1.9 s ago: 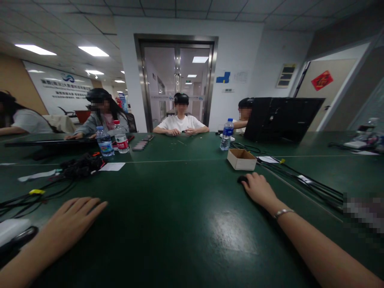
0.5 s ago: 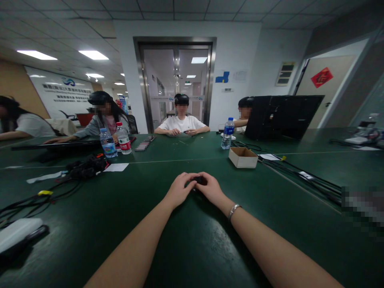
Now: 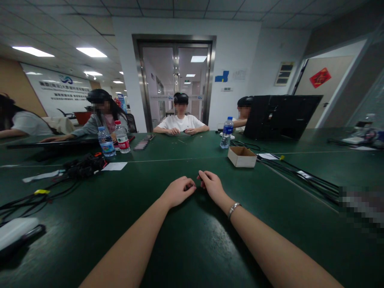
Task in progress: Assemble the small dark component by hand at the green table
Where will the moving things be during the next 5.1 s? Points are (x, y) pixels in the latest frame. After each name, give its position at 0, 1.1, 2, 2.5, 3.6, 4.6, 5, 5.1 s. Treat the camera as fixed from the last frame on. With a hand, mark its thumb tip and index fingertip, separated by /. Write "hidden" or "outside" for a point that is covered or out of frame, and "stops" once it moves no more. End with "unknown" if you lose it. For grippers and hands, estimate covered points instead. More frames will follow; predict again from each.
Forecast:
left hand: (196, 188)/(195, 189) (191, 180)/(187, 176) (188, 175)/(185, 180) (187, 173)/(187, 183) (189, 180)/(188, 175) (185, 173)/(186, 179) stops
right hand: (198, 171)/(198, 179) (191, 185)/(192, 180) (193, 183)/(192, 176) (193, 183)/(191, 176) (193, 181)/(192, 176) (193, 181)/(192, 176) (193, 181)/(192, 174) (193, 180)/(192, 173)

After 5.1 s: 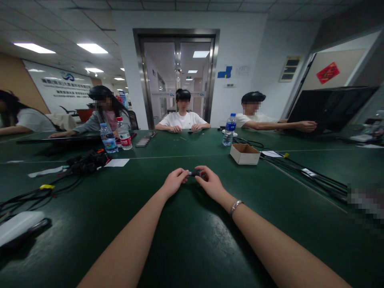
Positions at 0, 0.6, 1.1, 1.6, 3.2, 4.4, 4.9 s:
small black component with silver fitting: (196, 173) (189, 176) (191, 172) (192, 172) (191, 173) (188, 174) (189, 177)

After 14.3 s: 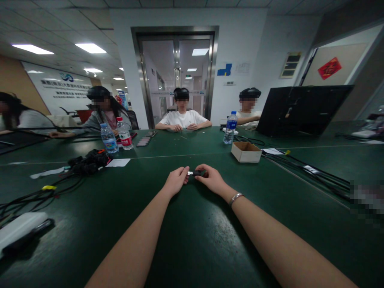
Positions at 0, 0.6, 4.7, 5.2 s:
right hand: (197, 177)/(196, 172) (197, 177)/(195, 172) (273, 178)/(267, 168) (281, 175)/(279, 173)

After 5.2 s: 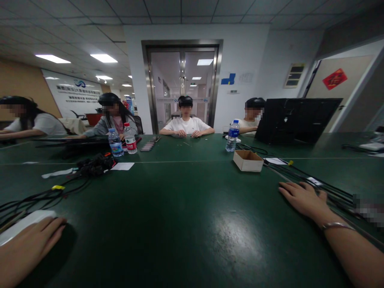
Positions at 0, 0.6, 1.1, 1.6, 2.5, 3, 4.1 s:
right hand: (281, 186)/(279, 184) (237, 181)/(233, 176) (189, 187)/(187, 184) (193, 185)/(195, 183) stops

